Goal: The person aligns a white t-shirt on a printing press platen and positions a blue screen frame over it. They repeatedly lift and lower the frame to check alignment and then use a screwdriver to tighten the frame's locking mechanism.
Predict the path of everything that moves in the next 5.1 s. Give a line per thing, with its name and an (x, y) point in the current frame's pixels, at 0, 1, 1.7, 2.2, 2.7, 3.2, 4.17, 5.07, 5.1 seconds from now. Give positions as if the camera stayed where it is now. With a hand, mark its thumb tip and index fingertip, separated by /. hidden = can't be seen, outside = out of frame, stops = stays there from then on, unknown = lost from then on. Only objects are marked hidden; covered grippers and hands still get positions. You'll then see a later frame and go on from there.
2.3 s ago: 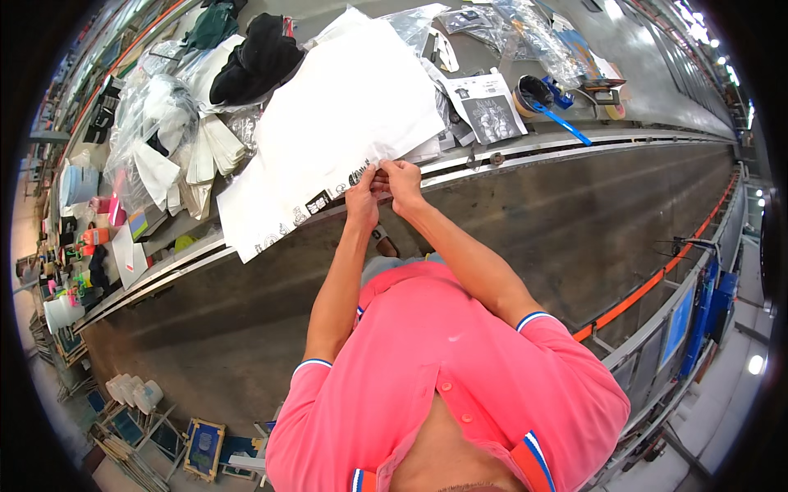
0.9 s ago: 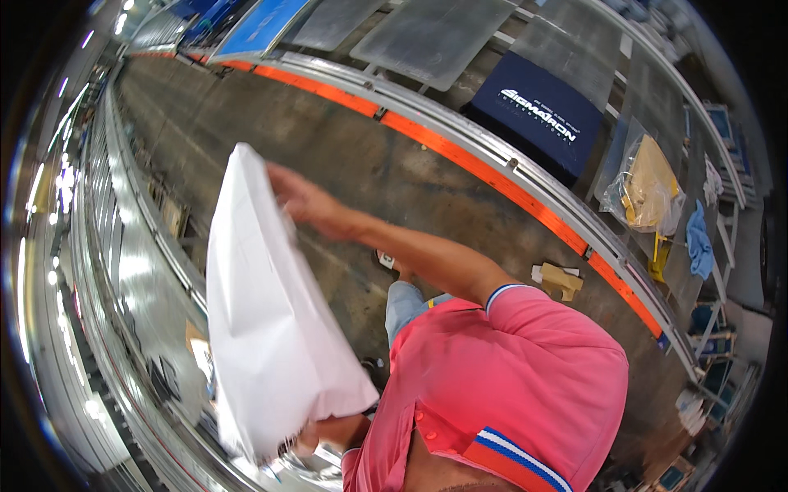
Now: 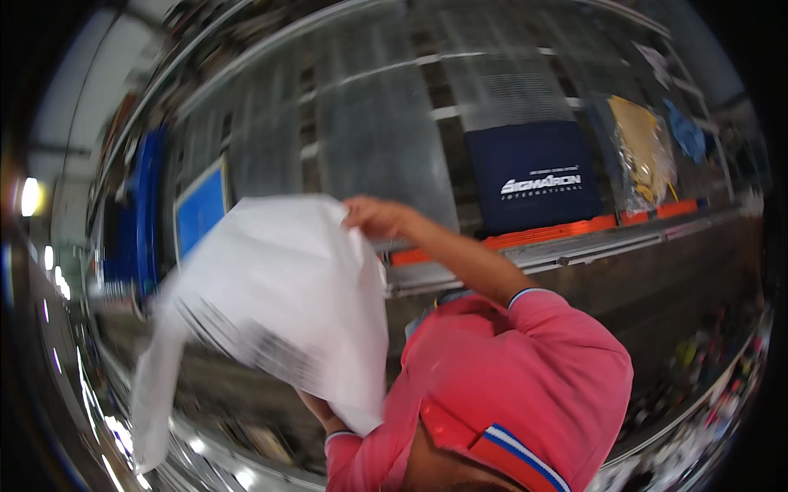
white t-shirt-shaped panel with black logos: (281, 289) (291, 79) (389, 158) (430, 161) (496, 154) (657, 155) (574, 436) (355, 95) (344, 101)
blue screen printing frame: (201, 212) (201, 212) (201, 212) (201, 212) (242, 232) (267, 156) (448, 115) (420, 117) (419, 117)
left hand: (282, 361)/(283, 352) (232, 131)/(251, 118) (255, 191)/(257, 190) (267, 231)/(258, 232) (226, 299)/(229, 295) (244, 222)/(245, 220) (489, 187)/(496, 191) (274, 210)/(305, 207) (267, 206)/(296, 200)
right hand: (342, 226)/(327, 221) (424, 38)/(424, 44) (529, 127)/(525, 123) (530, 142)/(531, 139) (649, 74)/(646, 72) (724, 332)/(723, 317) (622, 378)/(625, 369) (301, 142)/(341, 106) (281, 129)/(320, 93)

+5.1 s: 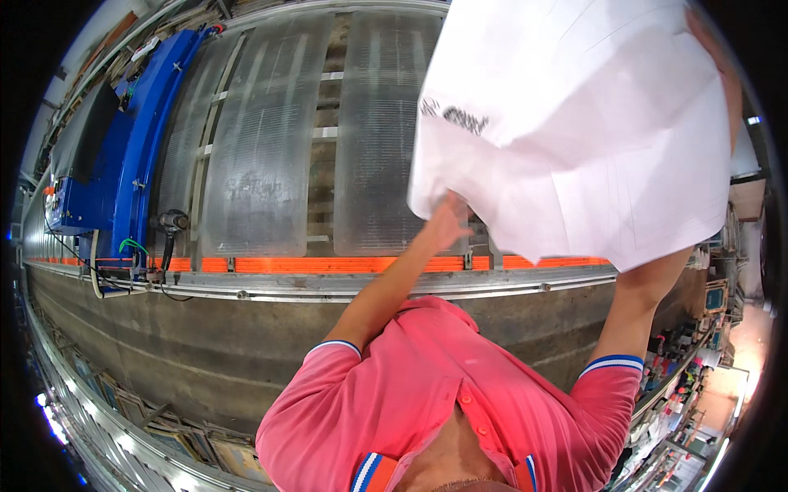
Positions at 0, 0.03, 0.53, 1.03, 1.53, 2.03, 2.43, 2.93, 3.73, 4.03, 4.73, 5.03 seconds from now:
white t-shirt-shaped panel with black logos: (573, 129) (560, 126) (437, 155) (392, 210) (398, 207) (397, 210) (401, 208) (404, 211) (409, 210) (407, 204) (390, 213) (401, 211)
left hand: (438, 186)/(456, 194) (425, 178)/(442, 183) (292, 180)/(293, 178) (267, 238)/(259, 234) (377, 299)/(369, 276) (380, 285)/(368, 267) (356, 294)/(343, 276) (361, 293)/(351, 276) (287, 258)/(273, 245) (284, 274)/(283, 271) (272, 276)/(269, 263) (285, 270)/(287, 267)
right hand: (678, 203)/(674, 190) (679, 193)/(676, 180) (583, 196)/(581, 193) (509, 234)/(508, 237) (424, 290)/(425, 280) (426, 285)/(428, 270) (394, 293)/(393, 278) (400, 289)/(398, 280) (511, 237)/(521, 240) (512, 240)/(512, 241) (505, 230)/(506, 234) (503, 236)/(506, 239)

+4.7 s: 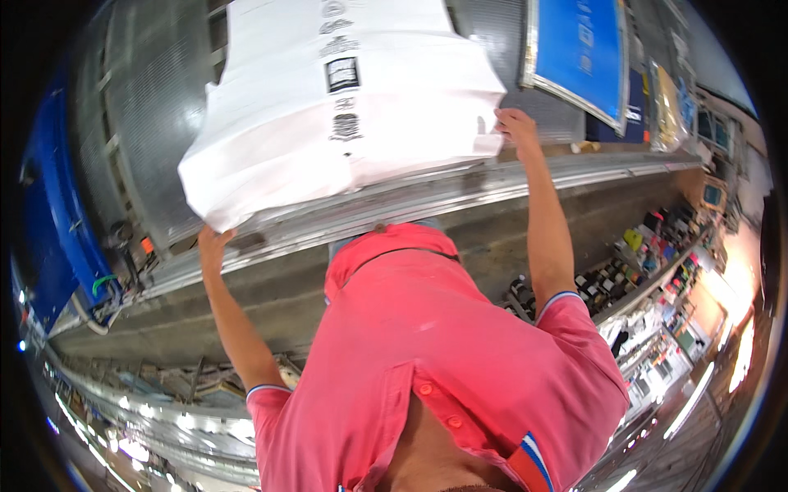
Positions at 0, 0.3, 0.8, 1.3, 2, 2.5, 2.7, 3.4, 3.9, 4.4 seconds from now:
white t-shirt-shaped panel with black logos: (345, 108) (358, 101) (358, 100) (354, 122) (346, 113) (356, 97) (356, 99) (352, 92) stops
left hand: (230, 229)/(224, 214) (240, 217)/(242, 212) (237, 223)/(233, 213) (229, 231)/(226, 222) (214, 175)/(215, 176) (231, 150)/(219, 160) (226, 150)/(216, 159) (219, 140)/(213, 152) (220, 137)/(211, 149) (219, 146)/(210, 161)
right hand: (497, 113)/(498, 115) (494, 118)/(498, 119) (498, 124)/(510, 122) (502, 140)/(501, 135) (485, 99)/(484, 97) (485, 69)/(492, 73) (486, 71)/(492, 75) (493, 68)/(502, 76) stops

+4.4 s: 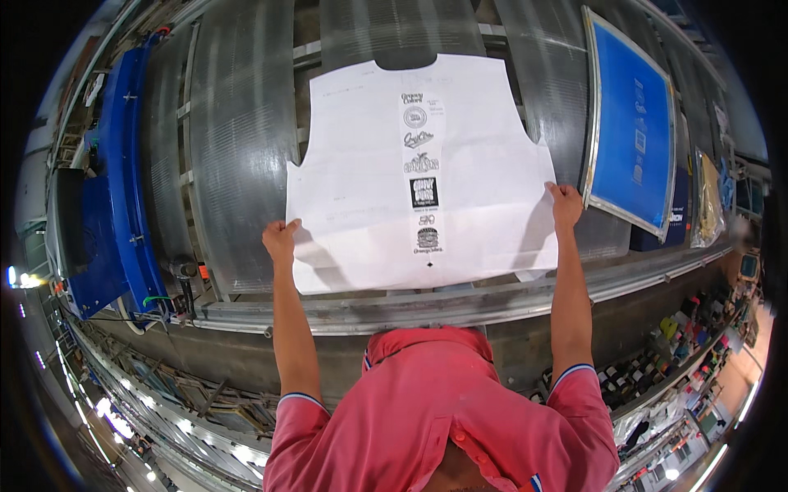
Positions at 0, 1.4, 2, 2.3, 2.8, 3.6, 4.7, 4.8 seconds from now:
left hand: (296, 220)/(286, 231) (299, 234)/(285, 241) (298, 222)/(286, 231) (295, 219)/(287, 229) (296, 218)/(286, 231) (297, 238)/(284, 247) (295, 247)/(284, 254) (296, 247)/(284, 254)
right hand: (549, 182)/(558, 191) (554, 189)/(561, 194) (551, 178)/(559, 187) (548, 177)/(557, 185) (548, 179)/(557, 186) (555, 195)/(561, 204) (563, 204)/(570, 217) (563, 205)/(570, 218)

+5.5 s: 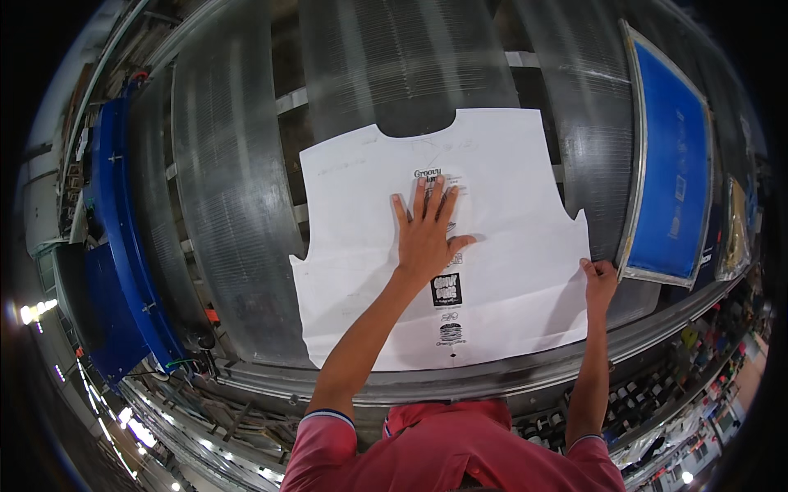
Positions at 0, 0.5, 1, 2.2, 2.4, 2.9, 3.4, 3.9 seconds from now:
white t-shirt-shaped panel with black logos: (440, 252) (456, 256) (320, 350) stops
blue screen printing frame: (671, 166) (663, 178) (690, 168) (448, 227) (440, 231) (446, 234) (446, 240) (446, 242)
left hand: (472, 243)/(454, 193) (457, 227)/(443, 184) (454, 281)/(462, 266) (364, 310)/(339, 305) (358, 308)/(334, 302) (361, 311)/(338, 303) stops
right hand: (585, 263)/(592, 272) (654, 262)/(654, 278) (681, 259)/(684, 253) (550, 315)/(559, 303) (541, 315)/(553, 303) stops

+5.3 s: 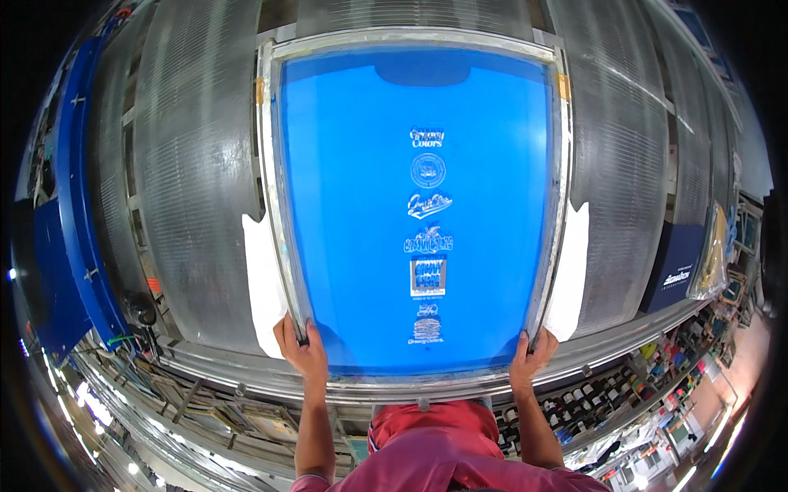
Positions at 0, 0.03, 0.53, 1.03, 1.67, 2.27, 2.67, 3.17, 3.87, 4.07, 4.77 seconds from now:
white t-shirt-shaped panel with black logos: (264, 337) (264, 337) (264, 337) (402, 224) (419, 240) (419, 236) (418, 235) (419, 244) (420, 230) stops
blue screen printing frame: (421, 215) (422, 216) (584, 204) (660, 176) (661, 187) stops
left hand: (307, 323)/(290, 310) (307, 323)/(290, 310) (435, 316)/(427, 286) (266, 297)/(231, 297) (255, 315)/(251, 314) (257, 323)/(253, 321) (257, 327)/(250, 327) (257, 335)/(248, 336) (251, 287)/(244, 283) (249, 280)/(244, 288) (251, 279)/(244, 290)
right hand: (526, 334)/(540, 324) (526, 334)/(540, 324) (626, 327)/(629, 317) (648, 267)/(646, 265) (581, 297)/(586, 295) (575, 300)/(578, 304) (580, 306)/(583, 314) (584, 314)/(590, 320) (586, 277)/(589, 274) (586, 265)/(588, 272) (583, 260)/(587, 272)

